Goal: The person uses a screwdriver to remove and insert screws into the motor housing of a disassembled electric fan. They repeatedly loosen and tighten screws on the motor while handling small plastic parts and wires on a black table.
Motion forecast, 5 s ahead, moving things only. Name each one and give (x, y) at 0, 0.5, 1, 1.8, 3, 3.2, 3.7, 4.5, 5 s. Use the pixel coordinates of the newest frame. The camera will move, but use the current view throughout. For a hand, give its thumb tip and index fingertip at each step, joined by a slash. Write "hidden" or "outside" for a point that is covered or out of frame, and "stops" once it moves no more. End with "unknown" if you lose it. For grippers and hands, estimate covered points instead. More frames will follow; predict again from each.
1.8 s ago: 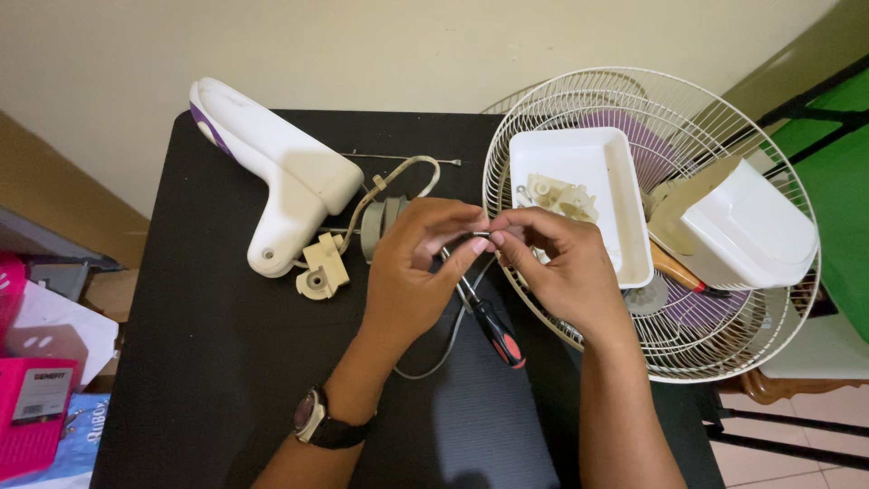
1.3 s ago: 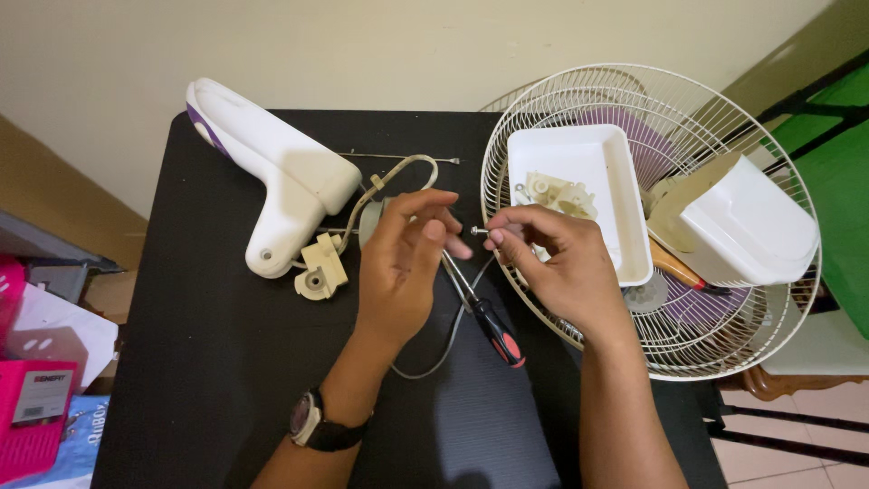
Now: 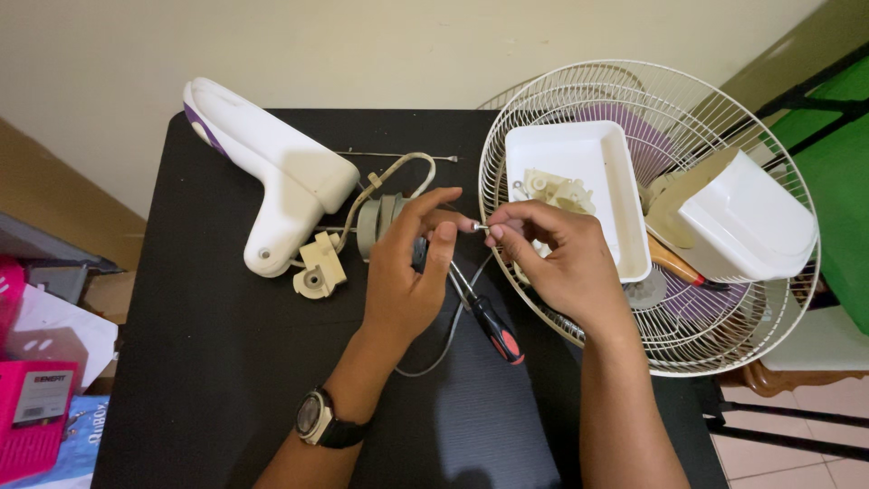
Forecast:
gray metal fan motor: (382, 224) (382, 224) (382, 224) (382, 224) (382, 224) (382, 224) (382, 224) (400, 228) (396, 229)
left hand: (450, 223)/(454, 191) (456, 220)/(458, 198) (475, 241)/(469, 211) (476, 238)/(469, 217) (471, 258)/(481, 235) (472, 257)/(481, 236) (455, 247)/(461, 230) (387, 267)/(371, 205) (385, 266)/(367, 211)
right hand: (497, 230)/(494, 217) (499, 230)/(496, 217) (496, 232)/(495, 217) (493, 234)/(494, 223) (546, 243)/(545, 227) (546, 243)/(539, 224) (482, 250)/(480, 238) (410, 276)/(414, 207) (406, 268)/(407, 204)

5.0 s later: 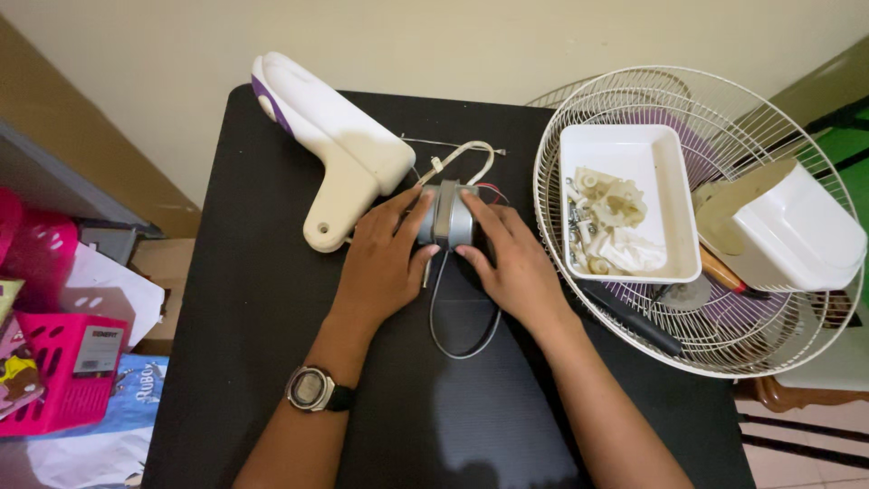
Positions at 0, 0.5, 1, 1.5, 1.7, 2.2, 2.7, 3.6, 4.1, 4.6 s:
gray metal fan motor: (445, 215) (453, 216) (451, 224) (453, 226) (454, 227) (450, 228) (444, 237) (457, 245) stops
red and black screwdriver: hidden hidden (483, 226) (489, 225) (492, 224) (488, 230) (487, 235) (518, 228) (516, 228) (510, 229)
left hand: (436, 249)/(427, 194) (460, 255)/(428, 193) (439, 239)/(426, 191) (454, 255)/(434, 197) (440, 285)/(437, 204) (426, 267)/(424, 199) (411, 226)/(407, 218) (431, 221)/(409, 189) (465, 267)/(421, 219) (454, 241)/(418, 217)
right hand: (458, 252)/(468, 190) (484, 238)/(487, 213) (479, 240)/(478, 219) (488, 238)/(487, 222) (491, 241)/(491, 223) (482, 246)/(487, 235) (473, 244)/(479, 235) (495, 232)/(492, 239) (497, 234)/(492, 237) (495, 240)/(490, 237)

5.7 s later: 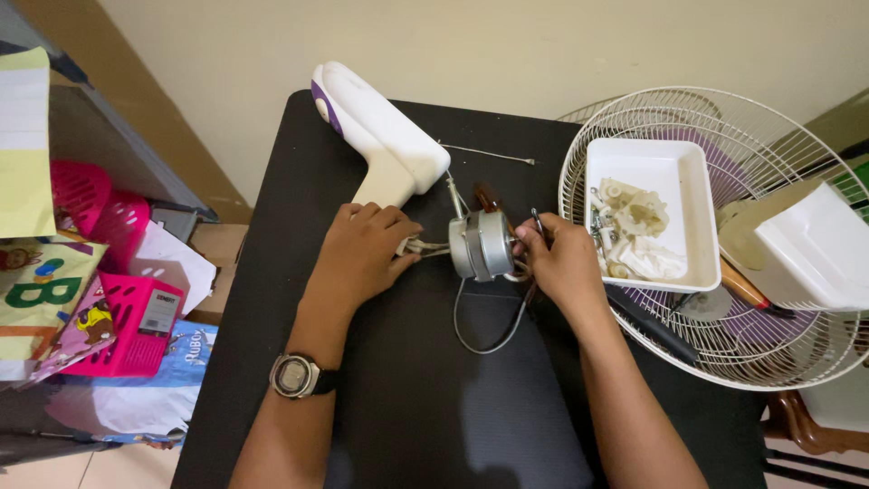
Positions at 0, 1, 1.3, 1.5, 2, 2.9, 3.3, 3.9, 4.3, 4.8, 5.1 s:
red and black screwdriver: (539, 225) (533, 230) (533, 232) (532, 233) (576, 315) (606, 206) (590, 191) (567, 169) (592, 226) stops
cream plastic gear housing: (405, 246) (388, 242) (383, 241) stops
left hand: (416, 259)/(418, 229) (427, 244)/(434, 220) (460, 277)/(456, 224) (477, 291)/(460, 213) (476, 275)/(477, 214) (468, 248)/(466, 189) (471, 255)/(465, 193) (472, 253)/(476, 197) (476, 253)/(479, 196) (480, 259)/(478, 203) (480, 248)/(480, 202)
right hand: (522, 228)/(521, 233) (517, 231)/(516, 237) (516, 234)/(521, 246) (517, 235)/(523, 248) (537, 222)/(524, 232) (588, 199)/(559, 192) (549, 213)/(536, 201) (582, 184)/(563, 186) (563, 233)/(557, 215) (576, 235)/(552, 215) (565, 238)/(550, 219)

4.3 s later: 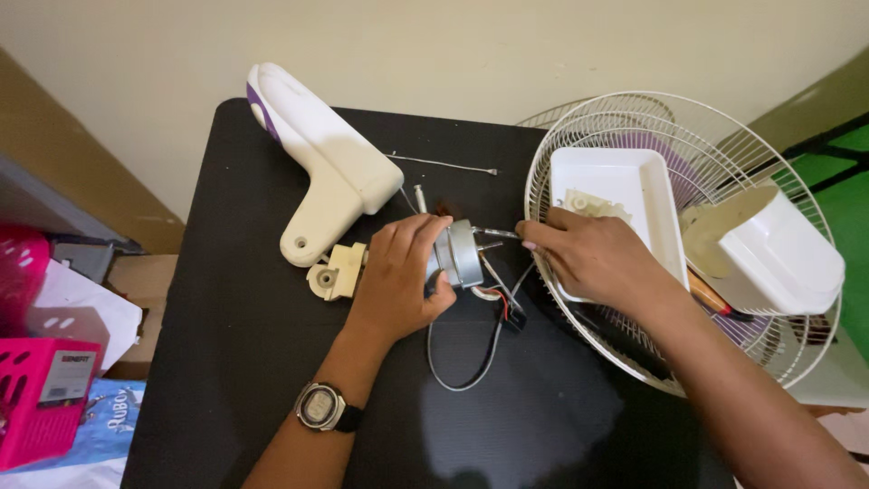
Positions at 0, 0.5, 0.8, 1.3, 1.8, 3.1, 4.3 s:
gray metal fan motor: (455, 254) (453, 264) (455, 262) (458, 261) (458, 263) (451, 264) (463, 272)
red and black screwdriver: (563, 243) (569, 236) (567, 244) (567, 245) (565, 247) (584, 234) (578, 250)
left hand: (444, 278)/(444, 218) (449, 286)/(444, 227) (449, 274)/(446, 226) (459, 289)/(454, 227) (474, 308)/(457, 230) (469, 303)/(449, 225) (472, 308)/(462, 237)
right hand: (534, 252)/(527, 233) (547, 252)/(522, 233) (536, 257)/(520, 237) (532, 257)/(525, 241) (533, 257)/(518, 236) (561, 251)/(522, 225) (525, 261)/(518, 241)

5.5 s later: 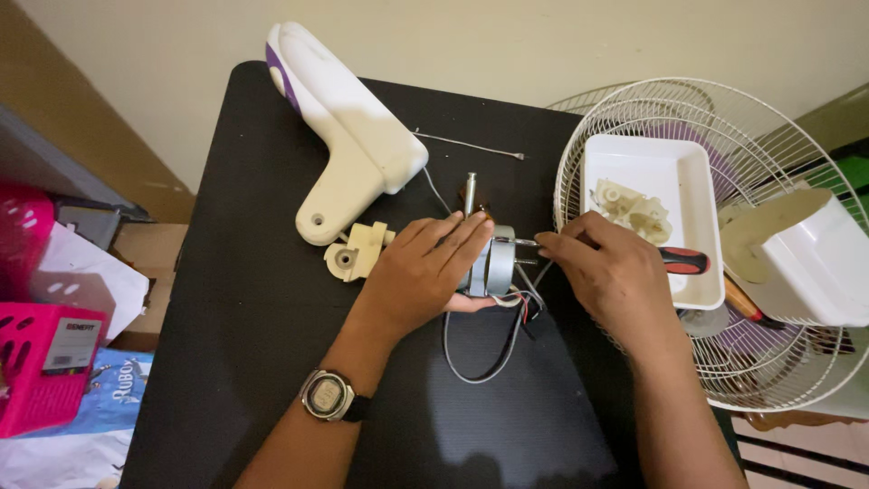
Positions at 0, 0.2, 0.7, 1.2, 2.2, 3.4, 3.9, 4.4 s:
red and black screwdriver: (625, 254) (630, 253) (618, 259) (634, 258) (598, 258) (594, 273) (615, 273) (613, 269)
left hand: (491, 303)/(487, 224) (491, 300)/(490, 224) (491, 299)/(488, 222) (493, 300)/(491, 222) (491, 304)/(475, 222) (466, 253)/(464, 242) stops
right hand: (555, 256)/(543, 241) (549, 255)/(544, 240) (552, 255)/(541, 241) (557, 253)/(540, 245) (549, 259)/(549, 239) (580, 285)/(559, 251) (590, 284)/(565, 250) (575, 278)/(572, 259)

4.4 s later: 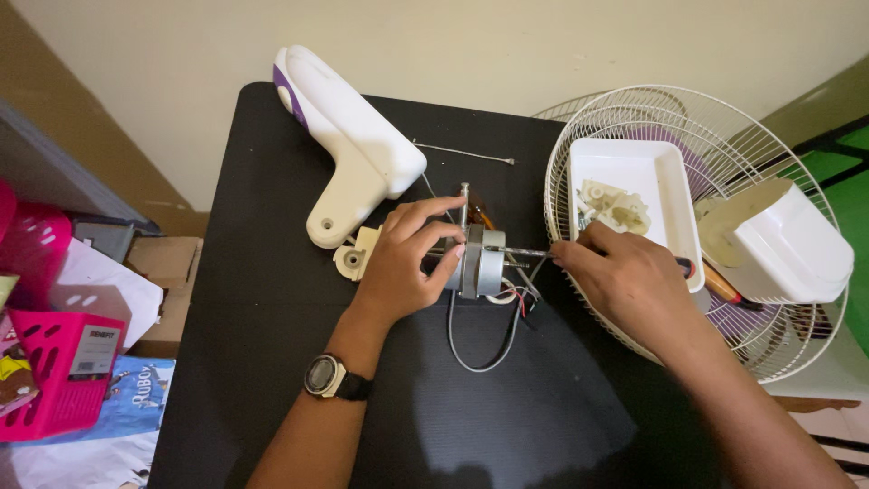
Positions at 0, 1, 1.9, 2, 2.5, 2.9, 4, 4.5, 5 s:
right hand: (563, 270)/(560, 252) (559, 271)/(551, 253) (547, 275)/(538, 252) (556, 276)/(537, 250) (544, 275)/(542, 251) (545, 274)/(544, 254) (547, 276)/(542, 255) (556, 276)/(549, 257) (566, 280)/(553, 257)

